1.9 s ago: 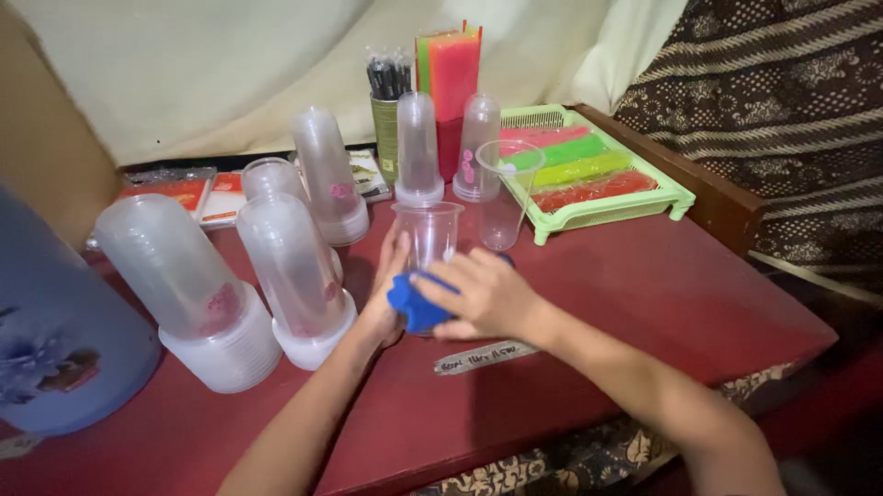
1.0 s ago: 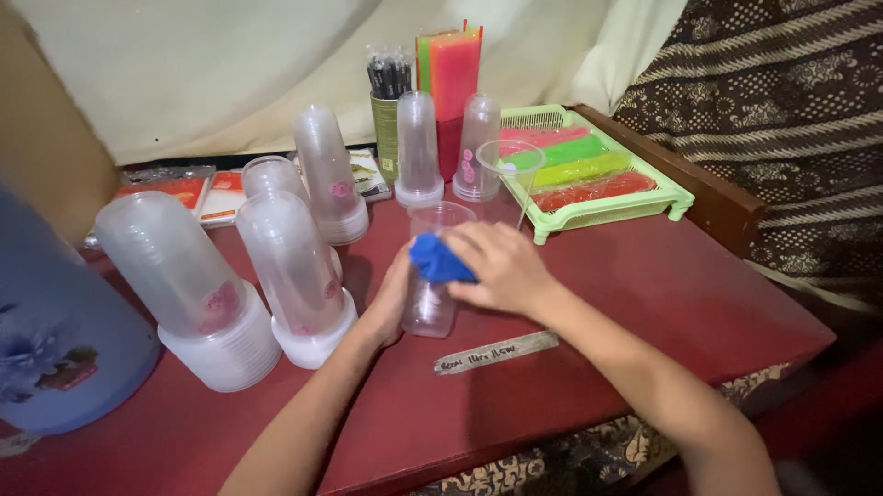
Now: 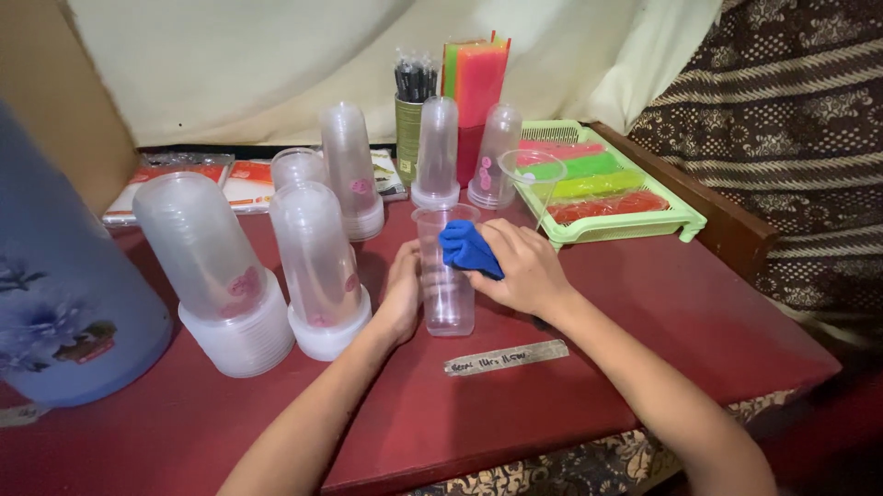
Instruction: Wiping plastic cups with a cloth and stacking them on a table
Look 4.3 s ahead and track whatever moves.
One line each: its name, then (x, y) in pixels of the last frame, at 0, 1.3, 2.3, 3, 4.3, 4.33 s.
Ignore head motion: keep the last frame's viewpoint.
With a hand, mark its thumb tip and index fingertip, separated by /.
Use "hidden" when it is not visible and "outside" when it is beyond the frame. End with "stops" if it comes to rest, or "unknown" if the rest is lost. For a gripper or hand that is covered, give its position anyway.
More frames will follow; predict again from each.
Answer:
blue and gray cloth: (469, 249) (470, 248) (472, 244) (471, 247) (492, 231) (492, 231)
left hand: (417, 253)/(431, 240) (421, 240)/(423, 237) (405, 232)/(434, 242) (410, 235)/(435, 240) (435, 247)/(441, 250) (435, 246)/(440, 248)
right hand: (467, 272)/(476, 227) (467, 271)/(474, 229) (467, 266)/(477, 225) (466, 268)/(477, 229) (490, 243)/(492, 192) (490, 242)/(488, 195)

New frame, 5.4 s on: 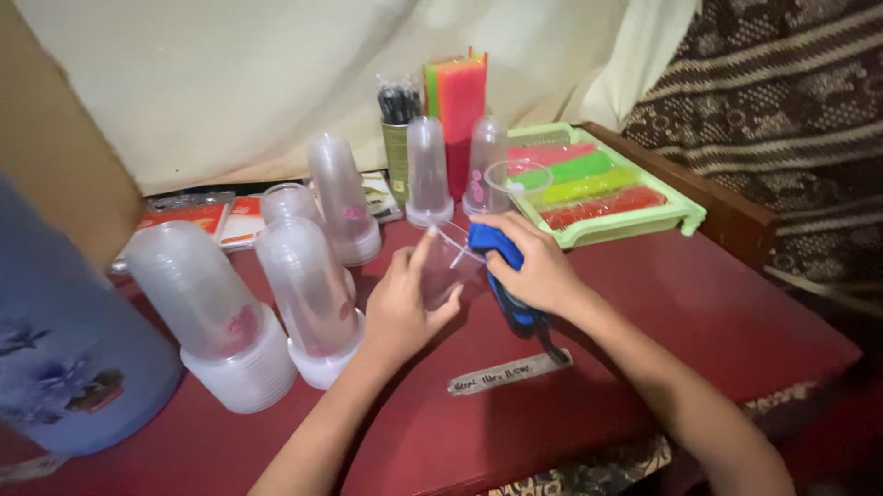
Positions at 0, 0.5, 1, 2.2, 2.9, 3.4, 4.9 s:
clear plastic cup: (441, 269) (436, 260) (438, 266) (450, 241) (413, 235) (415, 226) (428, 216)
blue and gray cloth: (508, 273) (506, 278) (500, 313) (505, 253) (428, 311) (428, 313) (477, 326)
left hand: (457, 294)/(431, 228) (452, 280)/(416, 229) (447, 303)/(435, 243) (454, 281)/(408, 253) (385, 253)/(426, 262) (403, 250)/(427, 260) (416, 269)/(401, 259)
right hand: (490, 254)/(472, 219) (469, 274)/(460, 244) (458, 290)/(451, 251) (504, 220)/(515, 184) (432, 340)/(409, 314) (437, 329)/(416, 311) (470, 192)/(492, 143)

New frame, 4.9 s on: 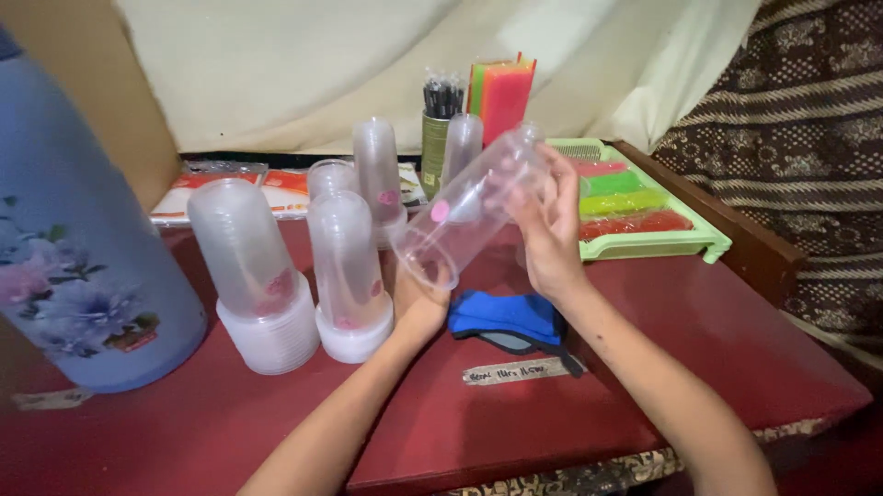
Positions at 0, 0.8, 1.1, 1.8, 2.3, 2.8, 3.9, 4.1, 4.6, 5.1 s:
clear plastic cup: (466, 209) (339, 224) (345, 244) (337, 257) stops
clear plastic cup: (551, 213) (551, 213) (551, 213) (551, 213) (527, 204) (447, 242) (430, 243) (443, 251) (457, 254) (480, 254)
blue and gray cloth: (505, 321) (505, 321) (505, 321) (505, 321) (505, 321) (505, 321) (505, 300) (503, 294) (506, 284) (533, 242)
left hand: (444, 261)/(429, 250) (443, 249)/(431, 244) (427, 254)/(412, 245) (434, 262)/(413, 247) (455, 268)/(415, 235) (474, 261)/(427, 223) (408, 224)/(373, 212) (413, 232)/(402, 233) (474, 286)/(435, 241) (483, 266)/(452, 272)
right hand: (520, 189)/(544, 146) (333, 206)/(362, 133) (331, 261)/(382, 195) (483, 201)/(533, 137) (515, 179)/(540, 186) (482, 223)/(471, 251) (461, 282)/(457, 248) (465, 269)/(460, 231) (477, 258)/(465, 220) (568, 212)/(572, 181)

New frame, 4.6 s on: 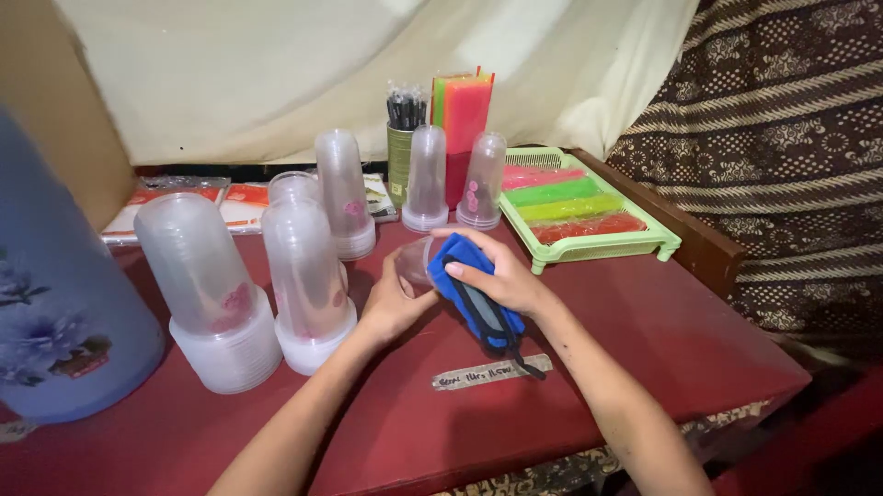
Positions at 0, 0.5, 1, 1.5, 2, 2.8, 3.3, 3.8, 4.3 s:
clear plastic cup: (425, 262) (446, 261) (433, 270) (421, 264) (411, 270) (409, 263) (396, 268) (405, 272) (415, 275)
blue and gray cloth: (473, 289) (498, 247) (453, 257) (436, 259) (429, 255) (428, 310) (432, 289) (434, 279) (433, 282)
left hand: (444, 293)/(405, 251) (452, 273)/(423, 280) (423, 249)/(446, 267) (399, 228)/(427, 247) (396, 235)/(422, 254) (384, 249)/(402, 256) (362, 250)/(404, 260) (367, 242)/(406, 251) (385, 247)/(398, 258)
right hand: (445, 265)/(432, 228) (528, 217)/(531, 188) (433, 273)/(440, 239) (449, 286)/(430, 247) (447, 281)/(414, 245) (446, 321)/(411, 295) (450, 307)/(412, 274) (450, 299)/(413, 261) (451, 303)/(415, 263)

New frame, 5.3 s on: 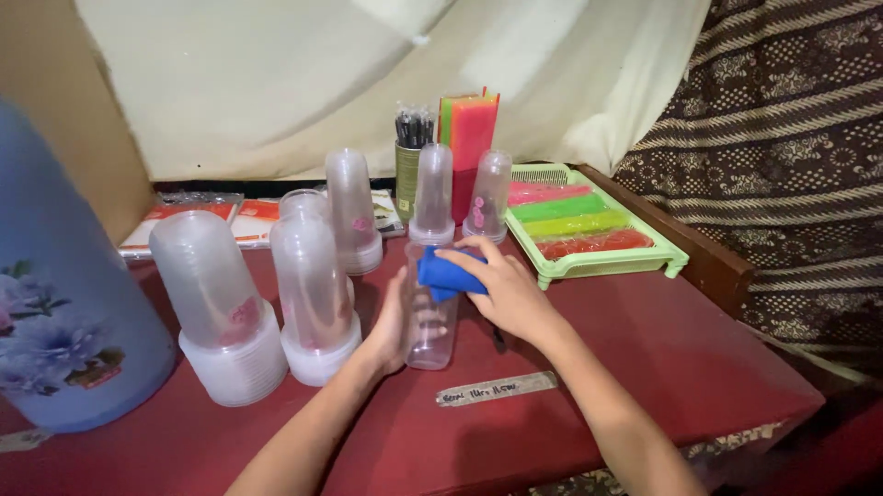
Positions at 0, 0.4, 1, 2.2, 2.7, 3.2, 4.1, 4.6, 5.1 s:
clear plastic cup: (433, 306) (426, 305) (424, 302) (413, 291) (419, 293) (424, 294) (441, 281) (432, 277) (432, 263)
blue and gray cloth: (451, 273) (441, 281) (433, 297) (430, 313) (431, 304) (437, 290) (497, 241) (485, 252) (479, 259)
left hand: (405, 268)/(431, 285) (407, 266)/(421, 277) (400, 260)/(435, 273) (380, 270)/(401, 276) (394, 264)/(415, 279) (392, 267)/(405, 272) (476, 297)/(427, 253) (445, 280)/(401, 257) (451, 288)/(401, 238)
right hand: (471, 293)/(439, 256) (456, 310)/(444, 266) (453, 316)/(424, 283) (457, 326)/(417, 303) (456, 318)/(420, 293) (458, 308)/(429, 279) (490, 253)/(512, 215) (475, 264)/(495, 222) (480, 285)/(466, 227)

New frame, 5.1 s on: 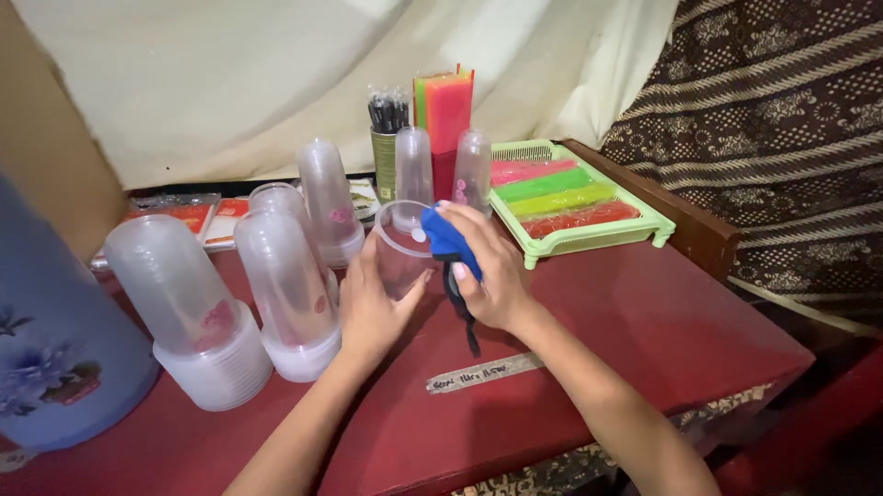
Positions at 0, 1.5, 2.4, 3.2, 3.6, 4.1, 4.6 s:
clear plastic cup: (408, 251) (403, 264) (415, 258) (385, 260) stops
blue and gray cloth: (451, 244) (433, 261) (463, 255) (432, 287) (415, 314) (423, 299) (428, 301)
left hand: (430, 275)/(374, 227) (420, 287)/(406, 239) (424, 275)/(378, 229) (376, 244)/(409, 247) (364, 242)/(377, 255) stops
right hand: (453, 270)/(437, 212) (433, 296)/(416, 261) (452, 235)/(457, 222) (423, 329)/(422, 272) (416, 354)/(404, 301) (414, 330)/(420, 285) (420, 330)/(424, 281)

